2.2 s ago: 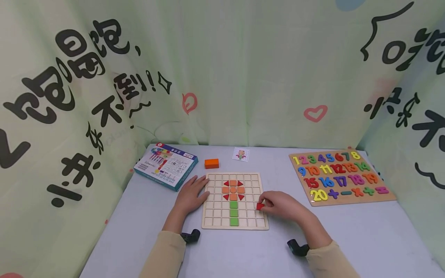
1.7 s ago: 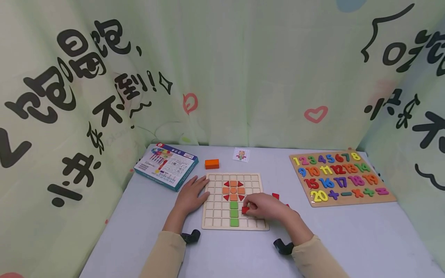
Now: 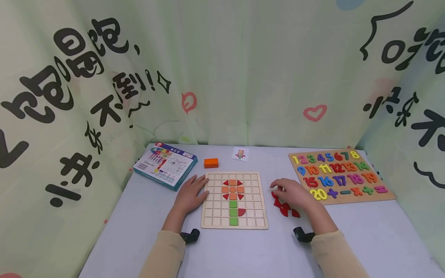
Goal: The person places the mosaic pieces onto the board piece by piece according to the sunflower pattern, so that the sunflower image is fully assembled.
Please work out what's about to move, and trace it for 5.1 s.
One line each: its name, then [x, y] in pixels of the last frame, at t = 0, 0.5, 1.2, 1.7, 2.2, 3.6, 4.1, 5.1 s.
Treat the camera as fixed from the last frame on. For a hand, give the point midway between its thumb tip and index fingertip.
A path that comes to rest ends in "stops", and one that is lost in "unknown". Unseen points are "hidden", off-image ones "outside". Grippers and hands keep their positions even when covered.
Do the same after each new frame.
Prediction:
red quarter-circle mosaic piece: [275, 195] [276, 195] [277, 194] [277, 192] [267, 190] [243, 205] stops
right hand: [276, 190] [279, 194] [281, 193] [282, 193] [273, 190] [249, 203] [249, 203] [256, 203]

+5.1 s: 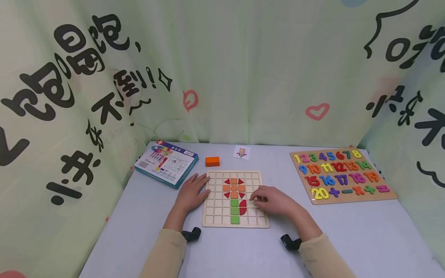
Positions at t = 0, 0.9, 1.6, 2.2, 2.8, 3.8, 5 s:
red quarter-circle mosaic piece: hidden [278, 201] [278, 200] [268, 197] [251, 201] stops
right hand: [258, 202] [283, 200] [282, 200] [271, 197] [256, 201] [253, 203] [263, 198]

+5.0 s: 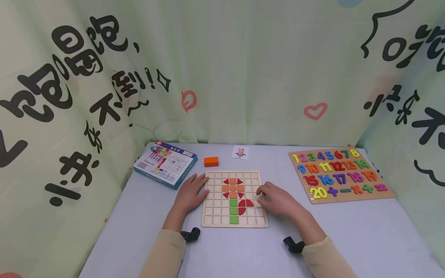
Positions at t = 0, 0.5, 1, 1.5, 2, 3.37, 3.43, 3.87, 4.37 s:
red quarter-circle mosaic piece: [296, 212] [296, 212] [295, 212] [294, 207] [295, 206] [296, 210] [296, 210] [294, 207] [274, 200]
right hand: [262, 198] [287, 196] [297, 207] [298, 207] [300, 206] [301, 210] [301, 210] [299, 207] [280, 202]

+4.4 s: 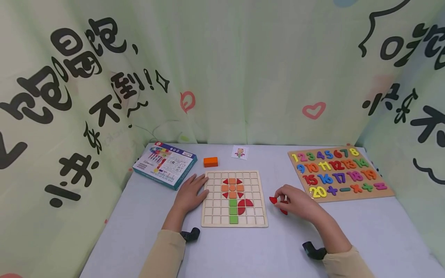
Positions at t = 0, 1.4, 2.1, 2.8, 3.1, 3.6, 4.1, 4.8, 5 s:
red quarter-circle mosaic piece: [273, 200] [225, 210] stops
right hand: [279, 201] [231, 212] [236, 206] [276, 193] [288, 195] [290, 203] [290, 203] [293, 197] [295, 198]

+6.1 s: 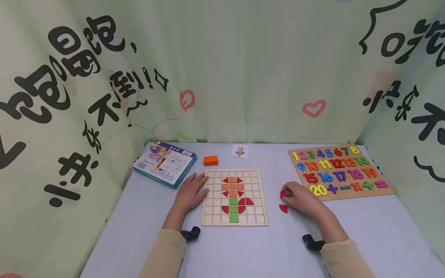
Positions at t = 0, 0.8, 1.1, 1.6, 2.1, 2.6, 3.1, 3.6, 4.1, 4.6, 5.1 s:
red quarter-circle mosaic piece: [283, 194] [250, 193] [235, 195] [226, 199] stops
right hand: [285, 195] [254, 194] [241, 196] [230, 199] [230, 200] [230, 200] [240, 197] [273, 194] [287, 202] stops

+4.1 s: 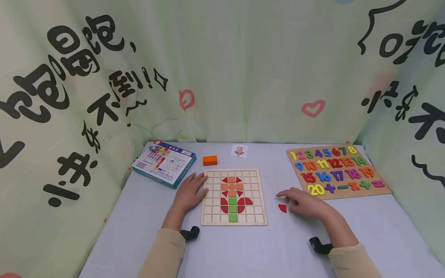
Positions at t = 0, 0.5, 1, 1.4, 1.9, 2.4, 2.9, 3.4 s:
red quarter-circle mosaic piece: [282, 208] [279, 205] [279, 205] [274, 200] [248, 197] [226, 198] [217, 201] hidden
right hand: [286, 201] [281, 204] [284, 203] [280, 199] [256, 196] [234, 198] [225, 200] unknown

